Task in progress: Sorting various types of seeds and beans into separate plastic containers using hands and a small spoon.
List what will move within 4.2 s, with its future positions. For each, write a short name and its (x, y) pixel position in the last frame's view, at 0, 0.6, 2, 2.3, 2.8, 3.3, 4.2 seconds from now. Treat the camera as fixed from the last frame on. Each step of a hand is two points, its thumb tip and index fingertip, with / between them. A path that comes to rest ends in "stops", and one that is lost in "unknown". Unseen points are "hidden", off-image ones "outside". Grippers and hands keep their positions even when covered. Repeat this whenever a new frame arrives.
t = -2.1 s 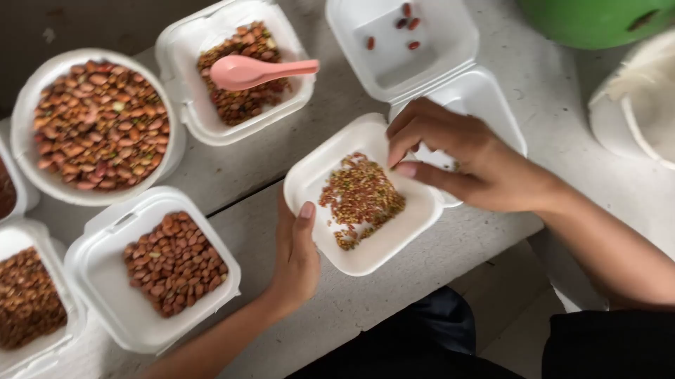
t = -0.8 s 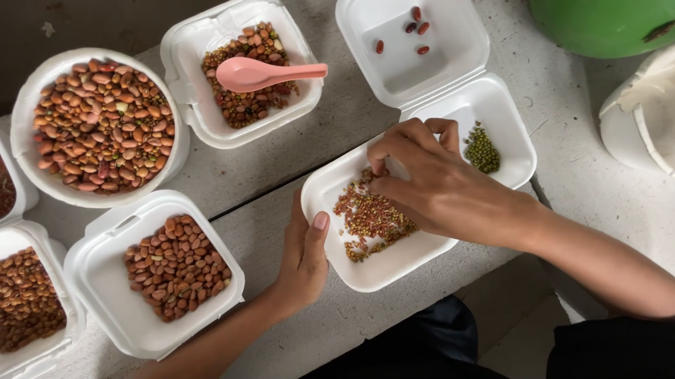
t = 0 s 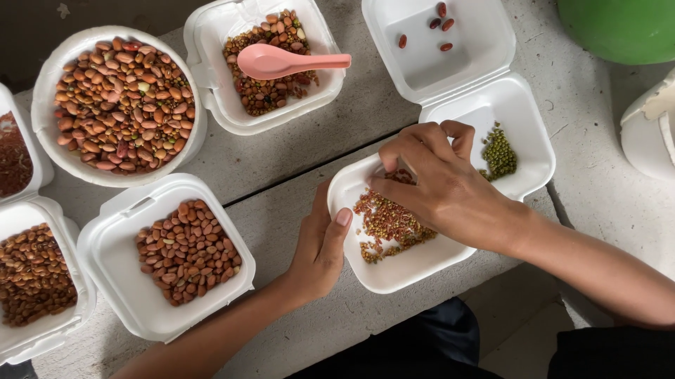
white foam tray of small mixed grains: (402, 217) (401, 210) (397, 208) (395, 203) (388, 202) (393, 206) (397, 205)
left hand: (344, 212)/(357, 182) (342, 209)/(354, 176) (338, 209)/(350, 174) (338, 209)/(344, 172) (334, 209)/(336, 170) (338, 211)/(346, 171) (338, 211)/(346, 171)
right hand: (381, 179)/(386, 184) (479, 136)/(473, 123) (413, 186)/(421, 182) (479, 145)/(487, 137) (502, 110)/(497, 101) (408, 195)/(403, 200) (457, 157)/(460, 143)

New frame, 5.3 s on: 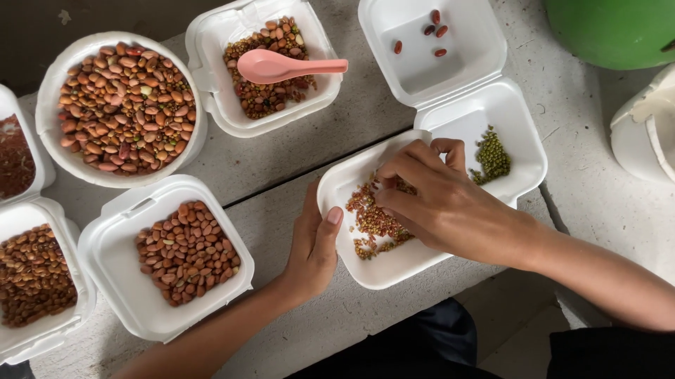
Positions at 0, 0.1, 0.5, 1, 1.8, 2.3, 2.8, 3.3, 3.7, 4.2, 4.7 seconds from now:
left hand: (335, 210)/(347, 180) (335, 210)/(347, 180) (335, 210)/(346, 177) (334, 208)/(346, 173) (333, 209)/(341, 167) (332, 208)/(346, 176) stops
right hand: (389, 205)/(391, 209) (388, 204)/(385, 200) (384, 201)/(386, 205) (394, 199)/(388, 197) (420, 194)/(419, 188) (388, 188)/(387, 193) (400, 177)/(390, 185) (397, 201)/(391, 201) (393, 213)/(385, 207) (386, 206)/(375, 203) (385, 188)/(384, 198)

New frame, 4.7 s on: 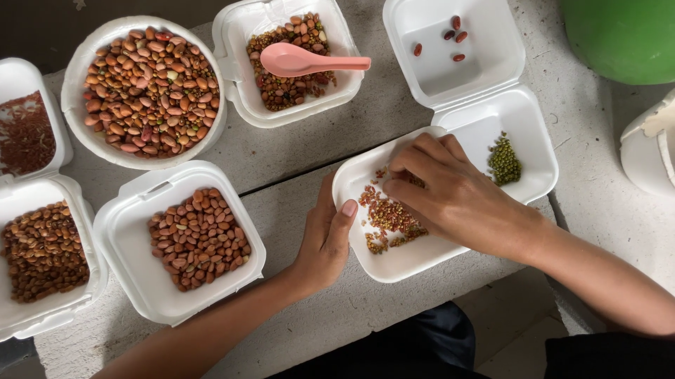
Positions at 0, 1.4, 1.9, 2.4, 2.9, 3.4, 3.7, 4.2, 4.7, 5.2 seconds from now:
white foam tray of small mixed grains: (408, 204) (415, 217) (400, 190) (401, 192) (402, 193) (402, 193) (403, 191) (404, 192) (391, 186) (382, 189)
left hand: (351, 204)/(362, 174) (361, 224)/(367, 176) (366, 214)/(358, 165) (367, 215)/(359, 166) (366, 216)/(358, 164) (364, 217)/(357, 167) (364, 211)/(360, 165) (363, 211)/(359, 167) (345, 204)/(342, 165) (337, 208)/(331, 172)
right hand: (399, 186)/(399, 195) (439, 149)/(416, 117) (404, 192)/(391, 188) (396, 201)/(385, 189) (397, 200)/(386, 188) (387, 199)/(393, 196) (450, 176)/(460, 167) (495, 167)/(491, 159) (496, 152)/(495, 146) (530, 143)/(516, 135)

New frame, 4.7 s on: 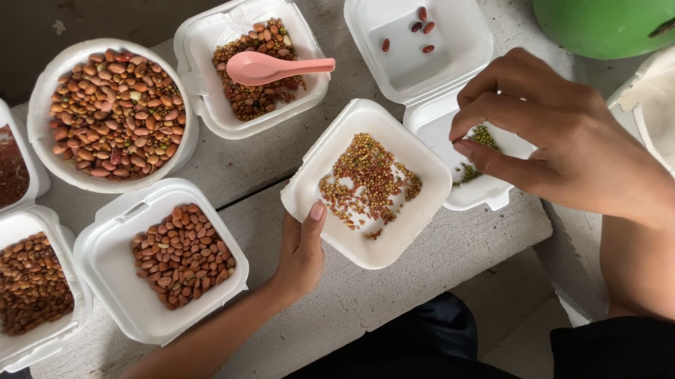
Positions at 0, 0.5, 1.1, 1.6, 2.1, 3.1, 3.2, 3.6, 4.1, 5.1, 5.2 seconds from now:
white foam tray of small mixed grains: (367, 184) (361, 188) (362, 190) (369, 188) (369, 193) (365, 190) (361, 193) (347, 201) (335, 207) (372, 199) (371, 199)
left hand: (321, 207)/(319, 167) (315, 211)/(310, 175) (316, 212)/(314, 173) (324, 209)/(324, 169) (323, 212)/(336, 170) (316, 206)/(324, 165) (320, 204)/(325, 171) (300, 226)/(321, 168) (282, 228)/(301, 163) (319, 212)/(331, 178) (319, 213)/(332, 177)
right hand: (461, 143)/(458, 136) (505, 128)/(491, 121) (499, 129)/(510, 146) (552, 268)/(574, 257) (370, 212)/(357, 215) (241, 228)/(234, 234) (163, 257)/(160, 280) outside (35, 277)/(1, 262) (379, 179)/(370, 184) (378, 176)/(373, 186)

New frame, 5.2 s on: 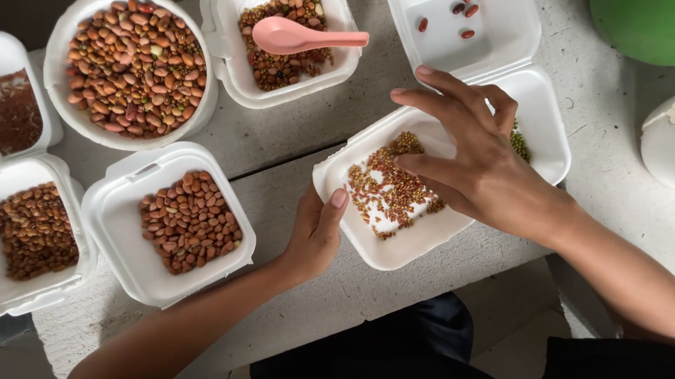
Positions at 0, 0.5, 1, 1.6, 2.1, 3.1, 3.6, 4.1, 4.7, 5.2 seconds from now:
white foam tray of small mixed grains: (397, 186) (399, 192) (401, 188) (398, 188) (395, 189) (395, 186) (391, 178) (418, 188) (418, 199) (417, 195)
left hand: (342, 194)/(358, 160) (346, 196)/(360, 164) (345, 194)/(360, 160) (344, 195)/(357, 160) (340, 194)/(353, 162) (342, 194)/(352, 161) (342, 194)/(346, 156) (343, 207)/(354, 160) (382, 231)/(375, 157) (384, 233)/(374, 156)
right hand: (409, 164)/(403, 172) (404, 176)/(410, 180) (431, 166)/(428, 169) (496, 118)/(491, 109) (430, 159)/(443, 181) (493, 144)/(503, 145) (486, 169)/(480, 107) (483, 123)/(455, 124) (408, 171)/(414, 172) (420, 173)/(426, 172)

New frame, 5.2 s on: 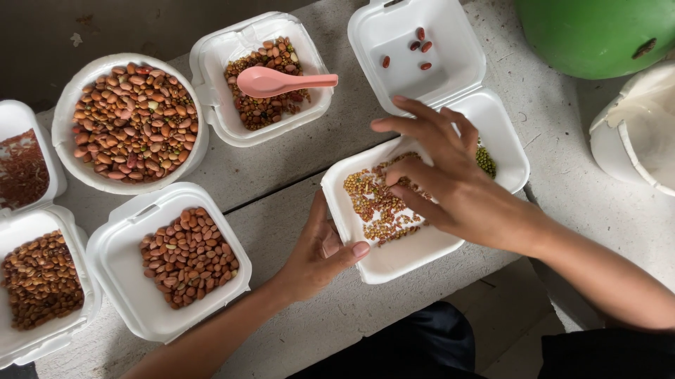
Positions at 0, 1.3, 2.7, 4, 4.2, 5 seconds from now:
right hand: (392, 189)/(396, 188) (413, 168)/(423, 170) (411, 168)/(407, 166) (477, 150)/(488, 152) (419, 193)/(408, 182) (394, 192)/(400, 199)

